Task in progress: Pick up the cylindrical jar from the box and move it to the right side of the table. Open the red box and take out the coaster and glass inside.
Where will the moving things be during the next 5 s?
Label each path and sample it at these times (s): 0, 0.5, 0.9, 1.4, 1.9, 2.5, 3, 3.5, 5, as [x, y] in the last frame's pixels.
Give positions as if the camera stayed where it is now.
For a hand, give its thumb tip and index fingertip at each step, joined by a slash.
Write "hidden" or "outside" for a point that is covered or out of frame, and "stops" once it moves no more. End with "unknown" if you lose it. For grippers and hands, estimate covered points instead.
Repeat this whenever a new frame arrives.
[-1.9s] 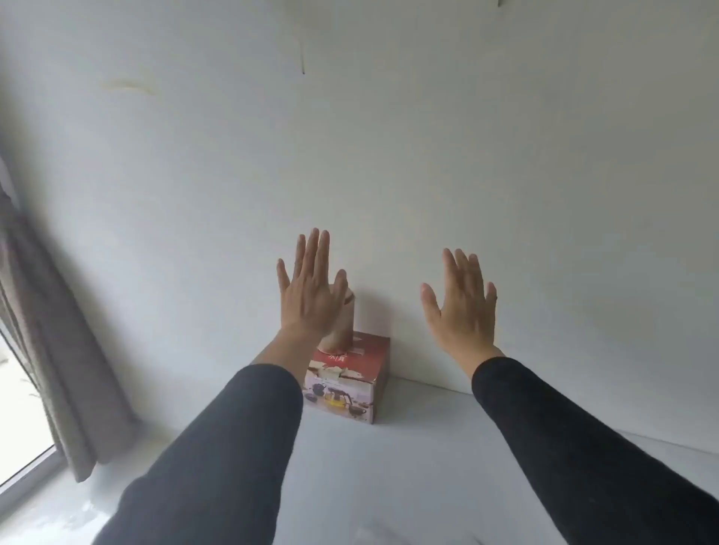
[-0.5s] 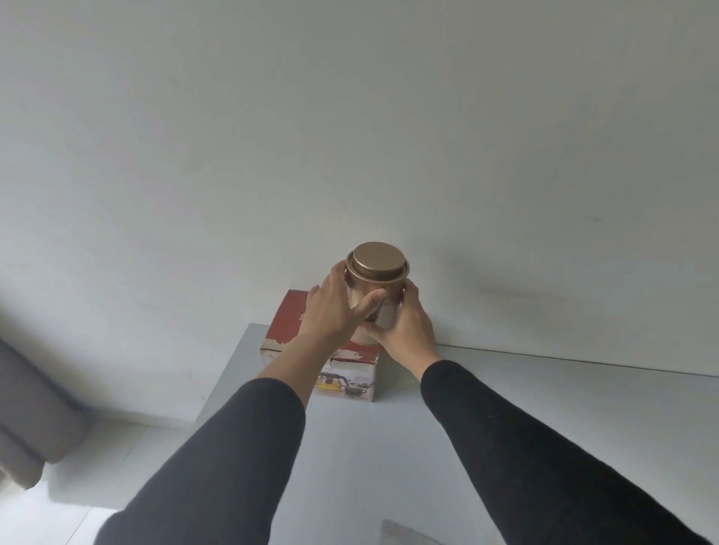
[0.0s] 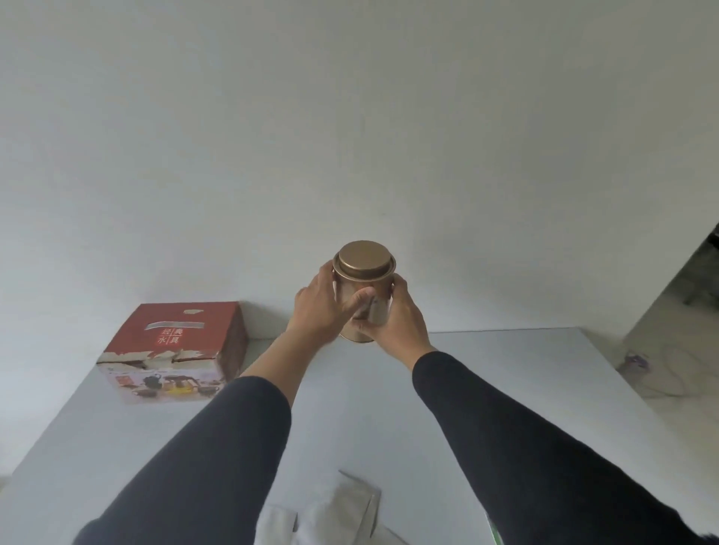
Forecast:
bronze cylindrical jar: [363, 288] [493, 306] [510, 317] [494, 323] stops
red cardboard box: [174, 351] [174, 351] [174, 351] [174, 351] [174, 351] [174, 351] [174, 351] [174, 351] [197, 394]
left hand: [373, 287]/[341, 260] [510, 309]/[474, 277] [523, 321]/[494, 295] [505, 328]/[479, 306] [503, 336]/[474, 311] [481, 327]/[446, 306] [328, 319]/[296, 303] [182, 345]/[160, 338] [80, 407]/[74, 399]
right hand: [351, 318]/[384, 277] [478, 330]/[513, 298] [504, 338]/[525, 310] [493, 341]/[508, 316] [488, 344]/[505, 318] [500, 342]/[530, 323] [364, 336]/[399, 312] [233, 353]/[270, 334] [157, 402]/[192, 390]

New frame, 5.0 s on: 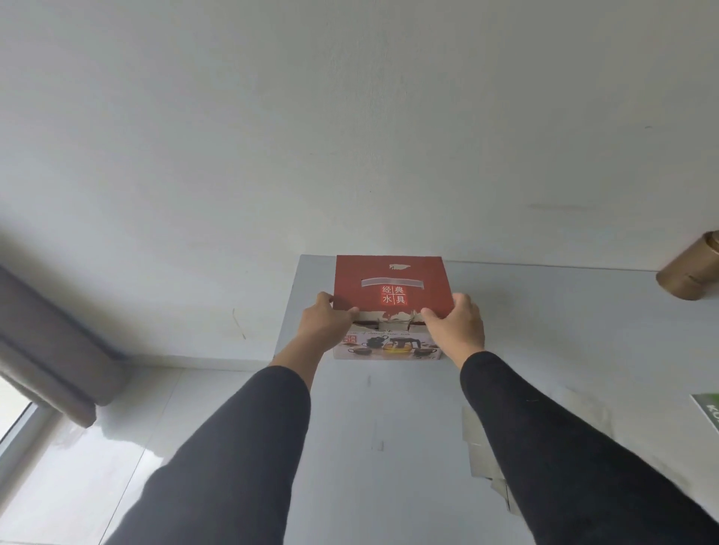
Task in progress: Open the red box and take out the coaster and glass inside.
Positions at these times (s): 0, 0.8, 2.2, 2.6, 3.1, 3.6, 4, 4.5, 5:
left hand: [354, 305]/[333, 298] [357, 318]/[334, 303] [379, 266]/[365, 211] [376, 280]/[368, 248] [366, 293]/[362, 263] [335, 301]/[336, 276] [352, 312]/[325, 300] [373, 315]/[368, 291] [369, 314]/[374, 306]
right hand: [426, 308]/[446, 300] [401, 341]/[394, 335] [399, 261]/[419, 240] [382, 286]/[402, 255] [381, 306]/[382, 278] [500, 300]/[531, 251] [449, 316]/[459, 306] [411, 317]/[422, 274] [411, 314]/[423, 268]

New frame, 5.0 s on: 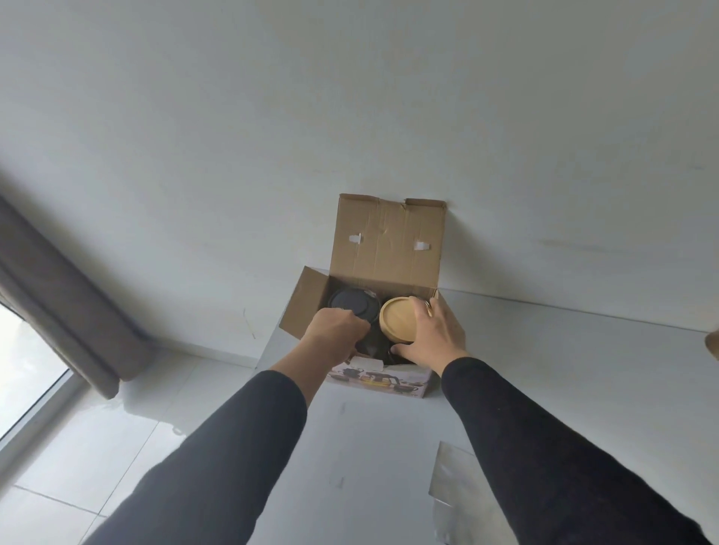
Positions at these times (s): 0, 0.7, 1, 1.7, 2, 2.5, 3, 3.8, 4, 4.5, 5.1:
round wooden coaster: [402, 319] [400, 316] [400, 316] [430, 278] [500, 290] [643, 340] [631, 341] stops
round wooden coaster: hidden [368, 353] [370, 353] [373, 314] [420, 306] [550, 334] [568, 328] stops
left hand: [347, 339]/[355, 331] [350, 340]/[358, 335] [350, 344]/[359, 338] [357, 302]/[379, 273] [405, 298]/[426, 264] [540, 322]/[543, 299] [555, 315]/[549, 298] [599, 349]/[561, 296] [597, 339]/[565, 292] [565, 300]/[539, 248] [361, 334]/[350, 295]
right hand: [390, 346]/[412, 297] [381, 339]/[409, 295] [380, 336]/[410, 294] [400, 297]/[449, 254] [472, 309]/[519, 264] [619, 354]/[659, 317] [614, 350]/[644, 319] [616, 345]/[653, 316] [630, 334]/[667, 311] [609, 309]/[648, 280] [412, 347]/[434, 318]

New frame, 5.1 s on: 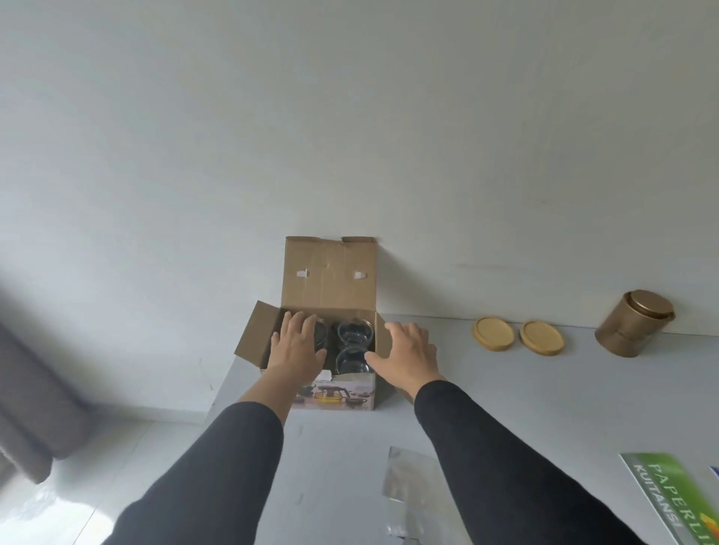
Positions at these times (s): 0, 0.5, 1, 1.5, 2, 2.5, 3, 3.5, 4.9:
glass cup with black handle: [353, 361] [353, 361] [364, 354] [369, 330] [465, 334] [579, 370] [579, 367] [587, 363] [591, 368]
left hand: [324, 346]/[313, 313] [330, 354]/[323, 317] [326, 354]/[320, 320] [322, 351]/[320, 319] [420, 339]/[412, 306] [506, 402]/[483, 366] [504, 395]/[488, 356] [505, 395]/[489, 354] [342, 326]/[331, 303]
right hand: [367, 349]/[386, 324] [335, 357]/[374, 331] [357, 360]/[381, 337] [344, 338]/[380, 313] [439, 333]/[481, 311] [557, 373]/[589, 354] [565, 376]/[582, 350] [579, 370]/[597, 338] [353, 341]/[372, 311]

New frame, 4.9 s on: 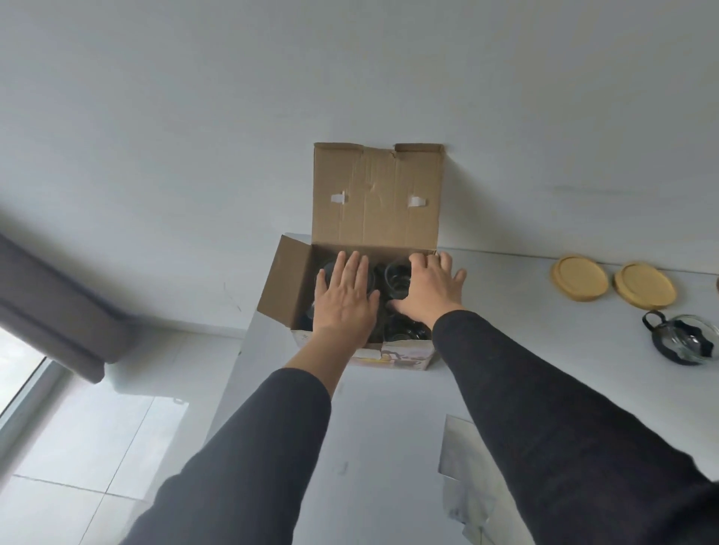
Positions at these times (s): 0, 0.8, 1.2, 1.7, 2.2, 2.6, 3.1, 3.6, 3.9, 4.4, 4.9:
glass cup with black handle: [402, 279] [483, 266] [584, 309] [624, 335] [607, 326] stops
glass cup with black handle: [406, 329] [406, 329] [406, 329] [406, 329] [406, 329] [406, 329] [406, 329] [406, 329] [406, 329] [401, 326] [398, 303]
left hand: [377, 284]/[362, 251] [390, 277]/[369, 253] [531, 296]/[517, 264] [530, 363]/[508, 324] [524, 363]/[507, 323] [548, 339]/[531, 314] [432, 255]/[443, 234] [364, 281]/[362, 255] stops
right hand: [389, 299]/[413, 260] [456, 279]/[493, 241] [556, 319]/[591, 282] [594, 350]/[625, 311] [582, 339]/[609, 304] [612, 311]/[634, 283] [485, 263]/[491, 258] [404, 315]/[400, 298] [401, 324]/[394, 307] [395, 323]/[400, 305] [377, 335]/[387, 298]

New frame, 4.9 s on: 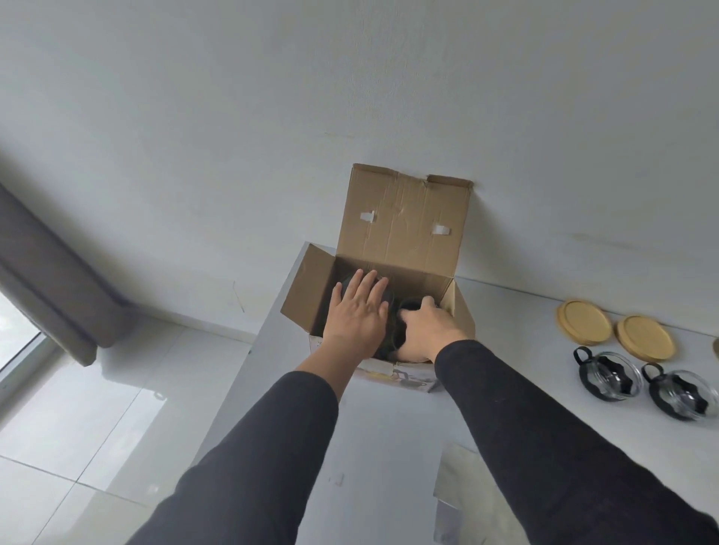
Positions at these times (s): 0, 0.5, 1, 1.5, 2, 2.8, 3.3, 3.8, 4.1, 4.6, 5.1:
glass cup with black handle: [411, 323] [464, 312] [672, 403] outside [687, 448] [698, 455] stops
glass cup with black handle: [414, 315] [414, 315] [414, 315] [414, 315] [414, 315] [414, 315] [414, 315] [414, 315] [413, 315] [412, 317] [418, 298]
left hand: [384, 298]/[383, 272] [399, 279]/[401, 271] [576, 377]/[569, 360] [616, 456]/[570, 402] [607, 455]/[567, 394] [547, 340]/[538, 317] [384, 313]/[380, 276] [385, 323]/[381, 273] stops
right hand: [388, 351]/[400, 317] [442, 331]/[458, 274] [649, 412]/[698, 377] [701, 466]/outside [676, 457]/outside [620, 350]/[620, 336] [412, 317]/[415, 286] [407, 329]/[416, 282] [407, 330]/[412, 289] [414, 310]/[411, 295] [406, 317]/[415, 275]

